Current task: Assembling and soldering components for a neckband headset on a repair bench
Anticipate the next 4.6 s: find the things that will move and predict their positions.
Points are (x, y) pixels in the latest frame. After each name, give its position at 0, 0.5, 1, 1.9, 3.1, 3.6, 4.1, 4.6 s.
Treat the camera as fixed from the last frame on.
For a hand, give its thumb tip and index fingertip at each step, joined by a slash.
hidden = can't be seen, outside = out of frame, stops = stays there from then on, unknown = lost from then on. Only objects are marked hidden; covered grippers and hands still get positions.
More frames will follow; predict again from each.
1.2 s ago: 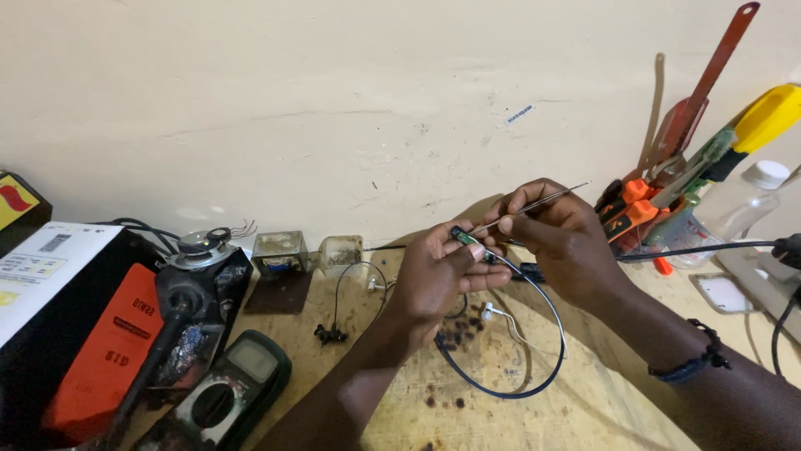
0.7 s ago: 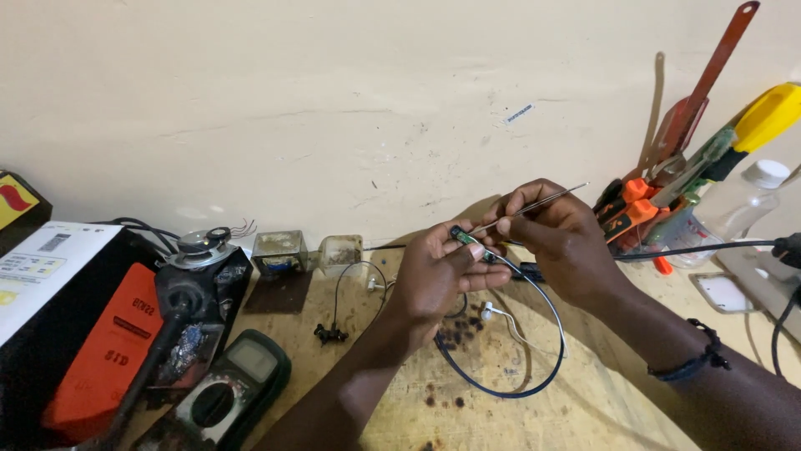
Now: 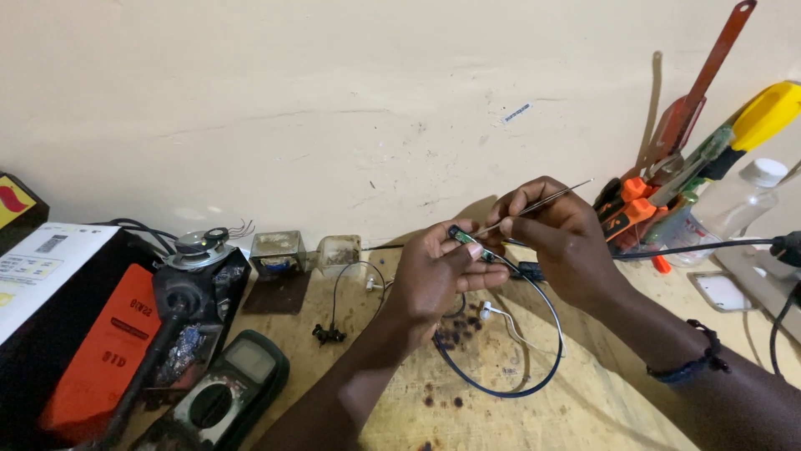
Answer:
black neckband headset with exposed green circuit board: (473, 246) (472, 245) (472, 244) (472, 245) (472, 243) (469, 239) (458, 234) (451, 231)
thin metal tweezers: (533, 207) (533, 207) (534, 207) (535, 208) (537, 212) (549, 196) (518, 195) (499, 228)
left hand: (471, 247)/(474, 228) (472, 247)/(473, 227) (472, 247)/(474, 227) (472, 248)/(474, 226) (474, 246)/(475, 222) (469, 241)/(474, 223) (458, 236)/(460, 216) (451, 232)/(451, 215)
right hand: (500, 225)/(508, 212) (502, 223)/(509, 212) (500, 225)/(506, 214) (501, 228)/(506, 216) (502, 231)/(507, 222) (513, 212)/(519, 205) (518, 222)/(501, 222) (488, 254)/(473, 243)

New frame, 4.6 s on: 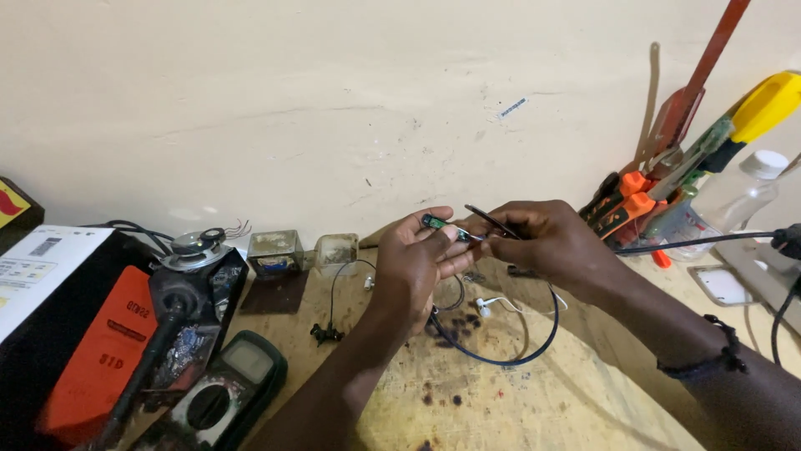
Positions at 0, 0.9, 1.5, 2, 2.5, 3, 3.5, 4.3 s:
thin metal tweezers: (498, 225) (493, 237) (488, 241) (487, 242) (491, 236) (488, 240) (533, 190) (522, 199)
right hand: (487, 252)/(472, 241) (486, 244)/(460, 232) (482, 244)/(463, 231) (480, 244)/(462, 232) (481, 243)/(463, 232) (483, 251)/(462, 234) (532, 171)/(504, 208) (489, 217)/(496, 207)

